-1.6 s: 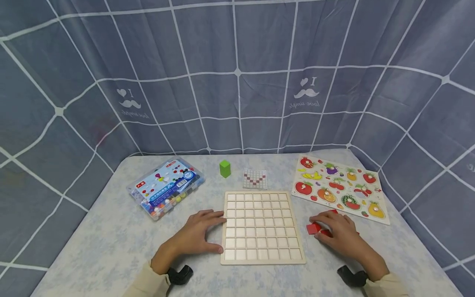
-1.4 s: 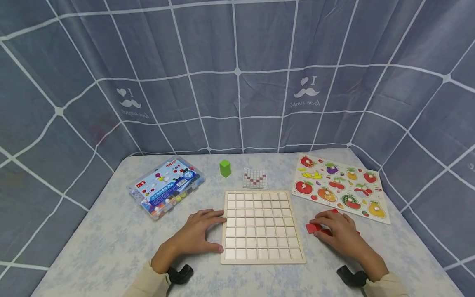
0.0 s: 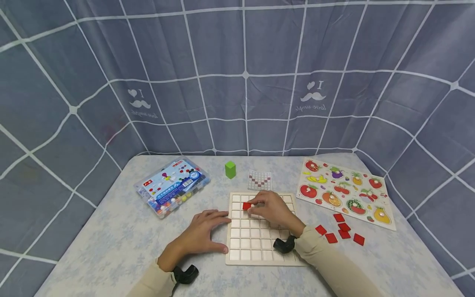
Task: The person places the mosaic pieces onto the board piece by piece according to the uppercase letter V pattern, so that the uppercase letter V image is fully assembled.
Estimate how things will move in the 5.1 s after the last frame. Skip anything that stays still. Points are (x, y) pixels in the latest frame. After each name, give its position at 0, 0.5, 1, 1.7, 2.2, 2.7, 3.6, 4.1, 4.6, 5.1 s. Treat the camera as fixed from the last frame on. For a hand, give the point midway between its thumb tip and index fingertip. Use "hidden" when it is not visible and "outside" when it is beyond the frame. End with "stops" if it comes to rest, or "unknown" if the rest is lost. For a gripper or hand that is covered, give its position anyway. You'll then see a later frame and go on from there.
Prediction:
red square mosaic tile: (246, 206) (236, 212) stops
right hand: (246, 208) (235, 213) (235, 214) (235, 215) (235, 215) (236, 215) (286, 213) (364, 235) (360, 243) (361, 243)

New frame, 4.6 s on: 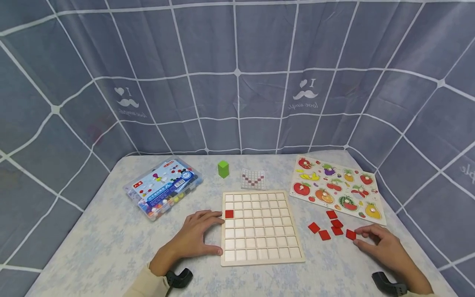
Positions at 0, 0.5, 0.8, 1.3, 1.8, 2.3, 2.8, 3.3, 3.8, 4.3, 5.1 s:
red square mosaic tile: (351, 235) (351, 234) (354, 228) (319, 203) (261, 194) (240, 215) (239, 221) stops
right hand: (353, 238) (353, 239) (356, 232) (320, 206) (263, 196) (241, 216) (240, 223) (240, 224) (240, 225) (240, 226) (300, 213)

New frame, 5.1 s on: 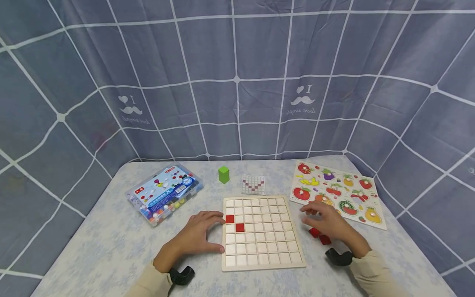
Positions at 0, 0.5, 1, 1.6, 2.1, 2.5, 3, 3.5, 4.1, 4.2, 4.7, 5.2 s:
red square mosaic tile: (336, 227) (336, 227) (337, 226) (337, 226) (330, 221) (297, 219) (255, 229) (251, 235) stops
right hand: (300, 217) (336, 230) (337, 231) (338, 231) (329, 227) (296, 222) (253, 231) (249, 238) stops

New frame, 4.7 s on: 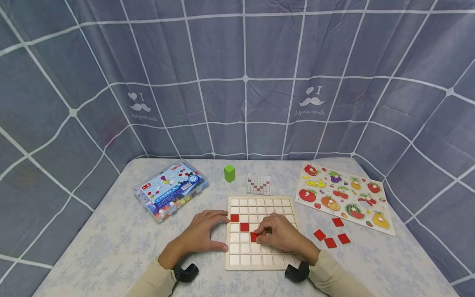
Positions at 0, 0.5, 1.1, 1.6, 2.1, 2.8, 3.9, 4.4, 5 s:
red square mosaic tile: (338, 222) (338, 222) (338, 222) (338, 222) (340, 225) (343, 226) (343, 227) (323, 223) (268, 241)
right hand: (253, 239) (253, 239) (276, 219) (342, 229) (340, 228) (344, 230) (344, 230) (322, 227) (268, 242)

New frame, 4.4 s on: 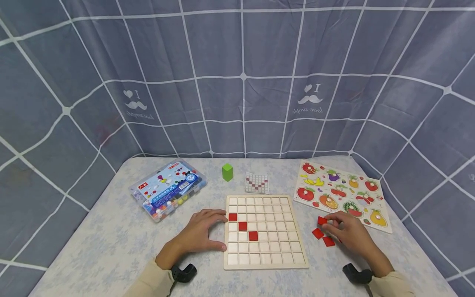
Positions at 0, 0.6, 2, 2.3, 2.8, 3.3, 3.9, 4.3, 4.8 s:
red square mosaic tile: (322, 221) (266, 239) (264, 246) stops
right hand: (321, 225) (266, 241) (264, 249) (263, 249) (267, 244) (333, 228) (341, 239) stops

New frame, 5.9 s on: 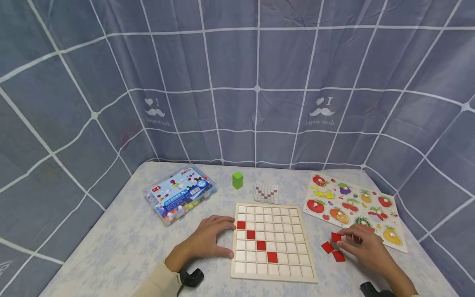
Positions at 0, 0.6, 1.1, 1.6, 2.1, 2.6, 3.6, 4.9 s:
red square mosaic tile: (336, 238) (289, 231) (283, 246) stops
right hand: (335, 241) (289, 234) (282, 248) (281, 249) (281, 249) (279, 249) (312, 234) (337, 256)

